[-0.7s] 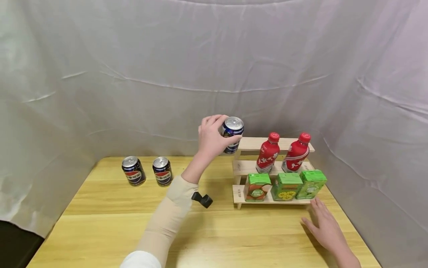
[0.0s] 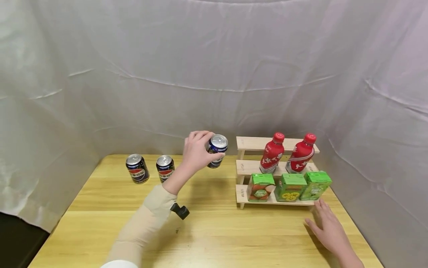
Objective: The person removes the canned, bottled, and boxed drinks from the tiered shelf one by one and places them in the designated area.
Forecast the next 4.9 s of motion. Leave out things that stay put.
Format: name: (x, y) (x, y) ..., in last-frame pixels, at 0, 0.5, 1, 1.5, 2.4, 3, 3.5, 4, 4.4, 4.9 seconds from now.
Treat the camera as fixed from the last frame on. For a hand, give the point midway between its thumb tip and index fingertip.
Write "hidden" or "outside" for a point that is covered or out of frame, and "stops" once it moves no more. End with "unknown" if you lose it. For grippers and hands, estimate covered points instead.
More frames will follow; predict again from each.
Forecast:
blue Pepsi can: (216, 151) (207, 160) (201, 169) (197, 171) stops
left hand: (221, 145) (211, 155) (205, 165) (201, 167) (202, 166) (200, 165) (198, 164) (198, 162) (199, 161) (202, 156)

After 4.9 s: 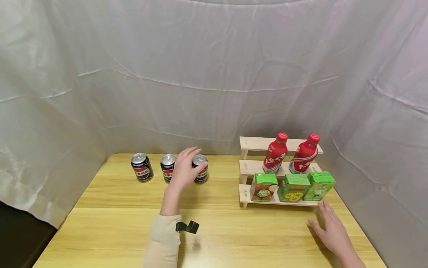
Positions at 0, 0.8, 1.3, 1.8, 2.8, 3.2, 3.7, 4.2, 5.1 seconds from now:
red drink bottle: (276, 153) (276, 153) (276, 153) (276, 153) (276, 153) (276, 154) (276, 154) (268, 152) (246, 152)
left hand: (206, 156) (231, 153) (252, 150) (267, 149) (280, 151) (280, 152) (280, 153) (273, 149) (252, 148)

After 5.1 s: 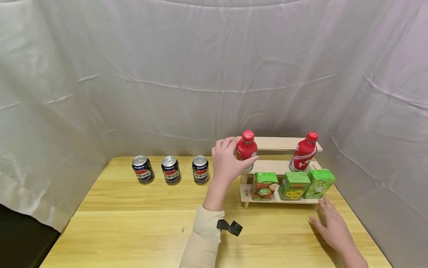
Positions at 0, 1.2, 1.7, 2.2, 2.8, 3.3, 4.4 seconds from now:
red drink bottle: (246, 151) (208, 162) (194, 166) (182, 169) (170, 172) (161, 177) (150, 180)
left hand: (252, 147) (213, 159) (198, 162) (186, 166) (173, 171) (164, 175) (152, 176)

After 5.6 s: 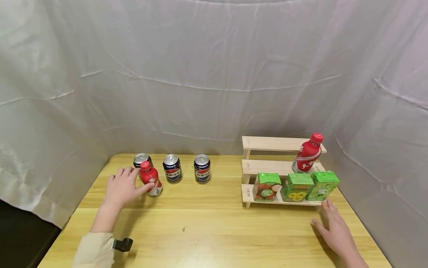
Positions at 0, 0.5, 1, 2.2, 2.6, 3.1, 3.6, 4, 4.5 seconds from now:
left hand: (148, 176) (149, 173) (169, 163) (233, 161) (247, 161) (264, 159) (281, 154) (297, 149) (312, 145)

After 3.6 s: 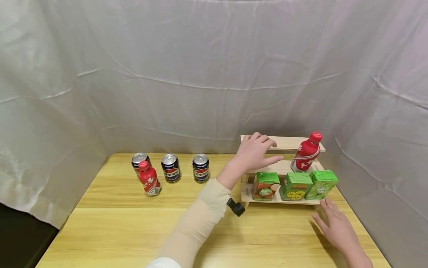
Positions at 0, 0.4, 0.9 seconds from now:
left hand: (280, 153) (296, 148) (310, 144)

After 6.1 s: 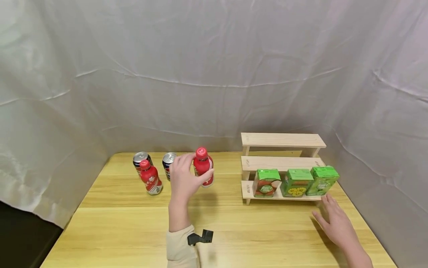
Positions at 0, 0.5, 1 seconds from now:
red drink bottle: (203, 166) (193, 172) (187, 175)
left hand: (207, 162) (197, 168) (190, 171)

